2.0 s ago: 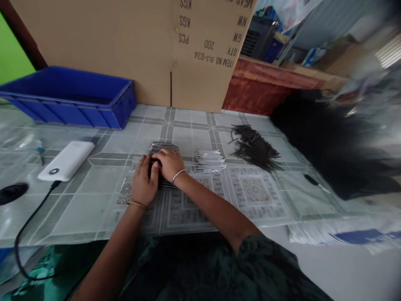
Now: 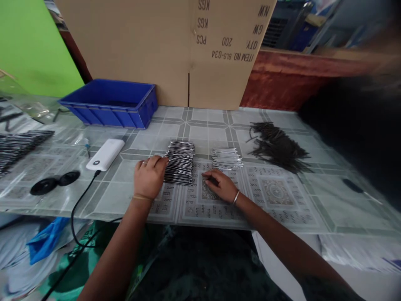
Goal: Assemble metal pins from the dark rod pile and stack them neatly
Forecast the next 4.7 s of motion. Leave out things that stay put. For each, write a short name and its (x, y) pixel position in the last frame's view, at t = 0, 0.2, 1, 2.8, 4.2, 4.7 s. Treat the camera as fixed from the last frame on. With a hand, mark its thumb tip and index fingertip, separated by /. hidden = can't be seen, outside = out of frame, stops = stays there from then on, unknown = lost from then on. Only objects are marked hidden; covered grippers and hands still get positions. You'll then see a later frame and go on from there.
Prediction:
dark tube sleeve: (210, 177) (211, 179) (248, 177) (251, 182) (246, 186) (238, 189)
silver metal pin: hidden hidden (226, 170) (232, 172) (223, 182) (222, 184)
left hand: (167, 166)/(168, 162) (168, 159)/(171, 158) (217, 178)/(219, 171) (218, 171)/(220, 166) (210, 187)/(215, 181) (213, 191)/(218, 184)
right hand: (206, 181)/(202, 176) (208, 182)/(204, 177) (242, 178)/(237, 176) (244, 181)/(240, 177) (240, 185)/(236, 183) (232, 189)/(229, 186)

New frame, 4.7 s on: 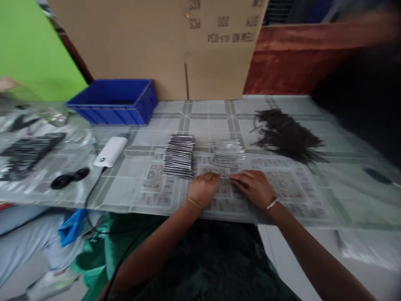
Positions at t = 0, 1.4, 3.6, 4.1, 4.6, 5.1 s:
left hand: (213, 184)/(219, 177) (168, 149)/(168, 144) unknown
right hand: (233, 182)/(230, 179) (174, 155)/(173, 143) unknown

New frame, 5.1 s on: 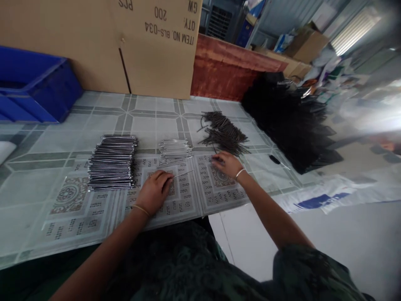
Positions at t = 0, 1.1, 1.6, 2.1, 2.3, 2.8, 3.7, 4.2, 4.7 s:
silver metal pin: (182, 174) (183, 177) (185, 177) (178, 180) (167, 175) hidden hidden hidden hidden
dark tube sleeve: (218, 160) (203, 173) (197, 175) (191, 177) (181, 176) (116, 155) hidden hidden hidden
silver metal pin: hidden hidden hidden hidden hidden hidden (168, 161) (172, 163) (176, 163)
dark tube sleeve: hidden hidden hidden hidden hidden hidden (213, 160) (219, 150) (210, 154)
left hand: (172, 180)/(174, 178) (173, 183)/(176, 180) (174, 183)/(176, 178) (175, 185)/(178, 177) (168, 178)/(167, 167) (79, 154)/(74, 143) (150, 172)/(154, 162) (155, 172)/(161, 165) (162, 176)/(168, 170)
right hand: (214, 160)/(213, 156) (195, 176)/(193, 173) unknown

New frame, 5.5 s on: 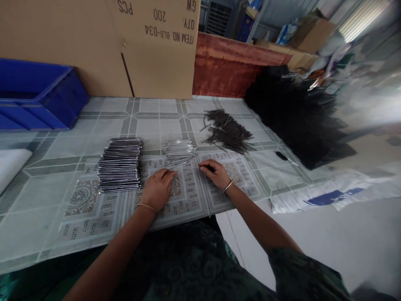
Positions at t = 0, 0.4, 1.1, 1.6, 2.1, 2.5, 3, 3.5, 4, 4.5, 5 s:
silver metal pin: (185, 168) (186, 171) (117, 160) hidden hidden hidden hidden hidden hidden hidden hidden
dark tube sleeve: (207, 167) (206, 169) (133, 159) hidden hidden hidden hidden hidden hidden hidden hidden
silver metal pin: hidden hidden hidden (156, 165) (174, 166) (165, 174) (149, 189) (124, 211) stops
dark tube sleeve: hidden hidden hidden (212, 143) (224, 147) (183, 165) (147, 196) (137, 190) (147, 191) (150, 191) (173, 190)
dark-sleeved metal pin: hidden hidden hidden hidden hidden (140, 189) (124, 207) (116, 199) (113, 198) (115, 198) hidden
left hand: (171, 178)/(176, 174) (171, 180)/(177, 174) (116, 171)/(110, 159) (163, 181)/(165, 173) (165, 172)/(169, 168) (171, 193)/(176, 188) (158, 219)/(166, 209) (157, 217)/(165, 208) (108, 212)/(83, 198) (120, 212)/(92, 196) (126, 198)/(101, 183)
right hand: (201, 168)/(198, 166) (200, 170)/(197, 168) (124, 162)/(122, 163) (206, 146)/(205, 142) (224, 152)/(221, 147) (176, 170)/(171, 166) (139, 202)/(141, 198) (128, 198)/(132, 192) (141, 200)/(140, 194) (142, 201)/(142, 194) (166, 194)/(165, 192)

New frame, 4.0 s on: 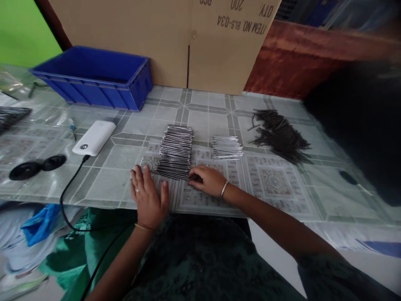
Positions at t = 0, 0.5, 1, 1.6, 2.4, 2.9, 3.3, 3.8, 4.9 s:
silver metal pin: (209, 190) (209, 190) (209, 190) (236, 181) (249, 179) (248, 177) (248, 178) (244, 180) hidden
dark tube sleeve: (195, 177) (199, 178) (218, 183) (257, 179) (246, 181) (247, 180) (247, 180) (247, 182) (176, 142)
left hand: (168, 186)/(153, 169) (174, 188)/(157, 169) (179, 178)/(163, 160) (209, 180)/(207, 180) (211, 180)/(208, 179) (211, 179)/(208, 179) (211, 180)/(208, 179) (211, 180)/(209, 180) (172, 158)/(170, 146)
right hand: (189, 184)/(189, 178) (192, 185)/(192, 178) (212, 184)/(209, 182) (256, 179)/(248, 174) (242, 179)/(236, 177) (242, 179)/(238, 176) (242, 179)/(237, 177) (242, 181)/(237, 178) (171, 140)/(172, 140)

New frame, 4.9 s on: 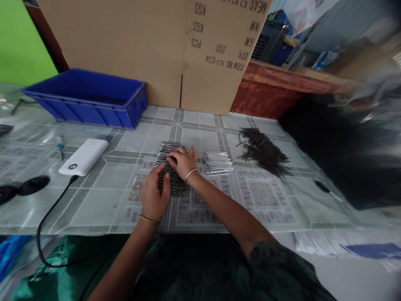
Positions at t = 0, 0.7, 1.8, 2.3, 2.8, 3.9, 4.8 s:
silver metal pin: hidden (221, 173) (227, 179) (229, 190) (227, 185) (228, 186) (206, 181)
dark tube sleeve: hidden (245, 156) hidden hidden (304, 143) (248, 189) (216, 180)
left hand: (169, 175)/(167, 164) (213, 179)/(213, 178) (218, 184)/(216, 183) (220, 194)/(218, 190) (218, 188)/(218, 187) (220, 189)/(218, 187) (210, 182)/(204, 171)
right hand: (167, 157)/(167, 157) (251, 166)/(244, 157) unknown

